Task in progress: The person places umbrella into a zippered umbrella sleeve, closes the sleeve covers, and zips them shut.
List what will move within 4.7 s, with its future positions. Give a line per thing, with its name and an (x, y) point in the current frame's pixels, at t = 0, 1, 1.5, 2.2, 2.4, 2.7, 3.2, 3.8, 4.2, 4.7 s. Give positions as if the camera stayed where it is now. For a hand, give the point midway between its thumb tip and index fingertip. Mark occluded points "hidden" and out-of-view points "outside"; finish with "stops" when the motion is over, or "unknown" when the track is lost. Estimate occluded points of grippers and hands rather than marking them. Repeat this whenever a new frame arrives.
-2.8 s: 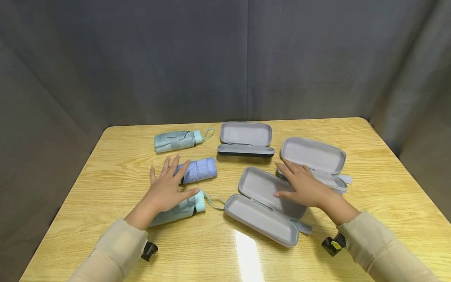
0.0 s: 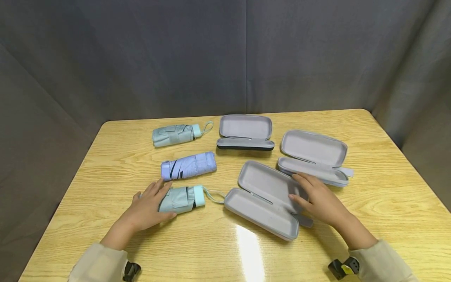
mint green folded umbrella: (176, 201) (176, 201) (176, 201) (176, 201) (176, 200) (176, 200) (181, 196) (187, 196) (193, 197) (199, 198)
left hand: (178, 194) (175, 197) (175, 198) (176, 199) (175, 198) (175, 197) (179, 195) (186, 194) (192, 194) (197, 195)

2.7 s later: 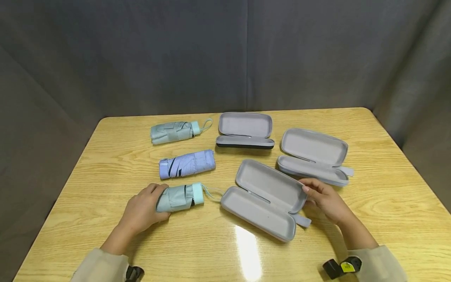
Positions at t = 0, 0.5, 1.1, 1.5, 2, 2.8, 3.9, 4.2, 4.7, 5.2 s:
mint green folded umbrella: (175, 198) (180, 195) (186, 195) (192, 196) (198, 196) (205, 198) (208, 198) stops
left hand: (173, 196) (177, 193) (184, 192) (190, 193) (195, 193) (202, 194) (203, 193) (205, 193) stops

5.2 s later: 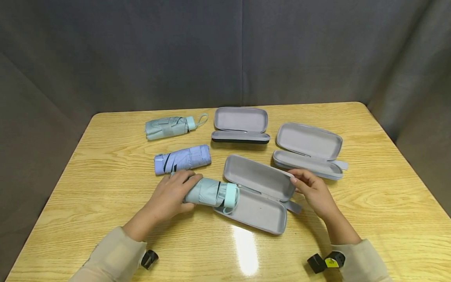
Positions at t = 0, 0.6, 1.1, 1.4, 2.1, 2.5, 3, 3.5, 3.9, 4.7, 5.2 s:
mint green folded umbrella: (207, 192) (211, 193) (216, 194) (217, 195) (222, 198) (226, 199) (232, 201) (235, 201) (237, 202) (239, 202) (241, 202)
left hand: (202, 187) (207, 187) (211, 189) (213, 189) (217, 191) (222, 192) (227, 194) (230, 194) (232, 195) stops

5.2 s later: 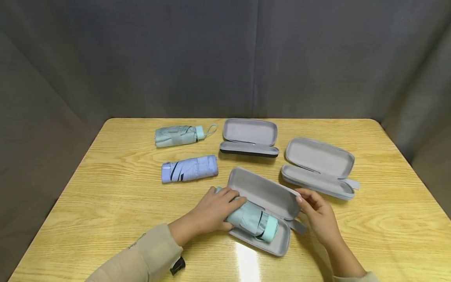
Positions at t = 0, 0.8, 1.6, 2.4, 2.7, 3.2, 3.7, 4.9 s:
mint green folded umbrella: (247, 215) (249, 216) (255, 219) (254, 220) (254, 220) (254, 219) (254, 220) (251, 222)
left hand: (241, 208) (244, 210) (249, 213) (249, 213) (249, 213) (247, 209) (243, 205) (227, 181)

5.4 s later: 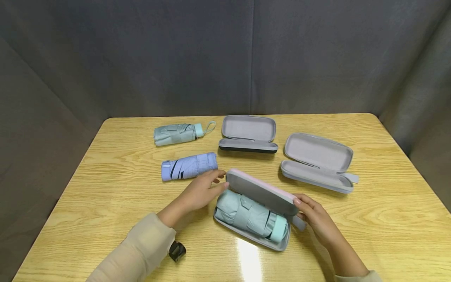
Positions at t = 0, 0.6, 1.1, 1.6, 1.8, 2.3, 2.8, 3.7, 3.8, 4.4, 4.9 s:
pink zippered umbrella case with gray lining: (256, 209) (256, 210) (255, 211) (254, 212) (254, 213) (254, 215) (254, 216) stops
left hand: (228, 175) (230, 175) (229, 176) (230, 178) (230, 179) (228, 183) (227, 187) (226, 188) (226, 189) (224, 192) (224, 194)
right hand: (287, 195) (287, 199) (287, 200) (284, 204) (284, 204) (281, 209) (280, 212) (276, 209) (276, 210) (274, 213) (272, 215)

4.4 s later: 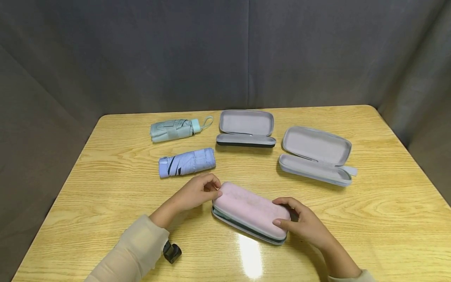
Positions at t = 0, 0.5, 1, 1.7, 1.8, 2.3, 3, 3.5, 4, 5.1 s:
left hand: (222, 188) (222, 190) (222, 191) (234, 183) (237, 183) (246, 185) (246, 186) (245, 187) (242, 187) (241, 186)

